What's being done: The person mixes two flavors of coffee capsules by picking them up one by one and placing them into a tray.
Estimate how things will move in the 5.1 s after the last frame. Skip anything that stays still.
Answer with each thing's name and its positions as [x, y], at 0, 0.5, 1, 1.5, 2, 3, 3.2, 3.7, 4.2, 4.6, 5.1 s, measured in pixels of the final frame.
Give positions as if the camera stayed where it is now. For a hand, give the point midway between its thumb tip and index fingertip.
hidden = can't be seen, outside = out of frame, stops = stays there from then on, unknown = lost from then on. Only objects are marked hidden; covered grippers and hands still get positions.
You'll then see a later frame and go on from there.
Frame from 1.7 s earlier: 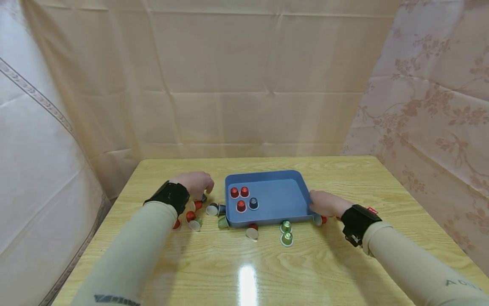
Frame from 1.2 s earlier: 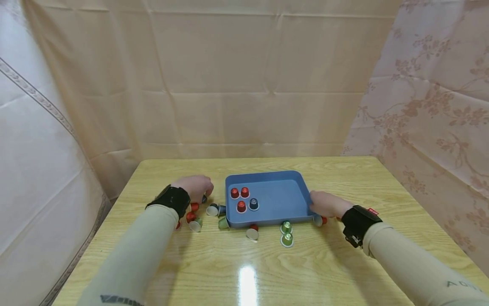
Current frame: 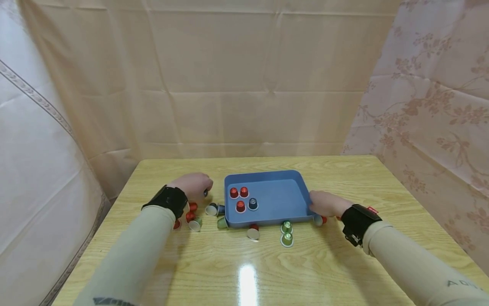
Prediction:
dark blue coffee capsule: [206, 193] [215, 183] [224, 182] [228, 183] [231, 185] [233, 193] [233, 194] [233, 197] stops
left hand: [208, 195] [218, 186] [228, 185] [231, 186] [235, 188] [236, 194] [236, 196] [236, 197] [234, 196] [232, 193] [225, 188]

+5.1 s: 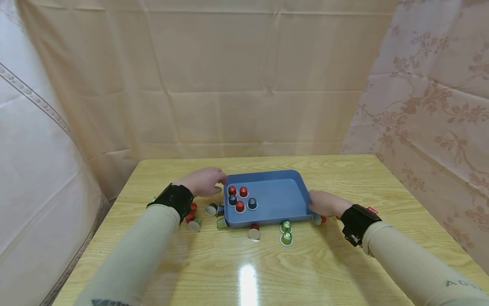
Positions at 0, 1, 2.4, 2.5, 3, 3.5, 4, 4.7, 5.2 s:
dark blue coffee capsule: hidden [195, 191] [197, 190] [198, 189] [204, 184] [213, 183] [222, 185] [231, 196] [232, 203]
left hand: [225, 188] [198, 189] [199, 192] [201, 190] [208, 188] [218, 188] [226, 189] [234, 196] [235, 203]

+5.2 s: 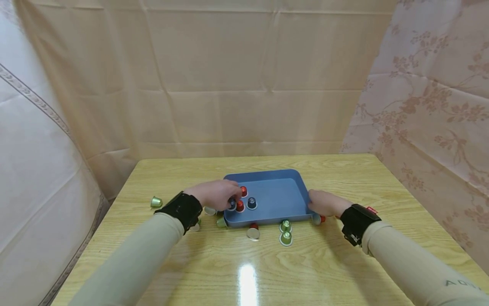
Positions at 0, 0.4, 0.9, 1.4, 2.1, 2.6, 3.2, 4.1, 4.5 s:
red coffee capsule: [192, 207] [192, 207] [192, 207] [192, 207] [192, 207] [192, 207] [192, 205] [206, 193] [219, 192]
left hand: [235, 203] [236, 203] [237, 204] [231, 202] [207, 200] [198, 204] [194, 207] [208, 196] [222, 195]

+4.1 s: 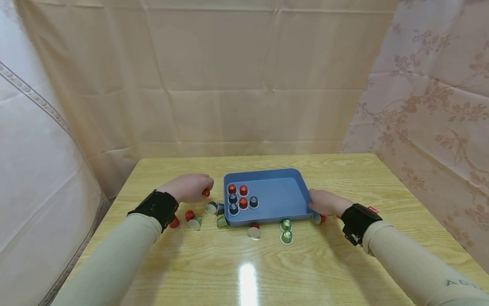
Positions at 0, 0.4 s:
red coffee capsule: [206, 192] [219, 191]
left hand: [208, 196] [223, 194]

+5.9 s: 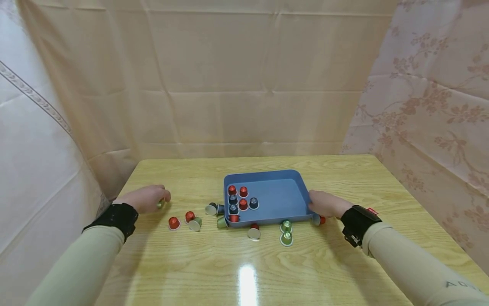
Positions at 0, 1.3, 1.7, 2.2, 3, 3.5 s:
green coffee capsule: [160, 203] [194, 191] [206, 190] [221, 191] [240, 202] [243, 207]
left hand: [164, 205] [198, 196] [212, 195] [226, 197] [246, 208] [249, 212]

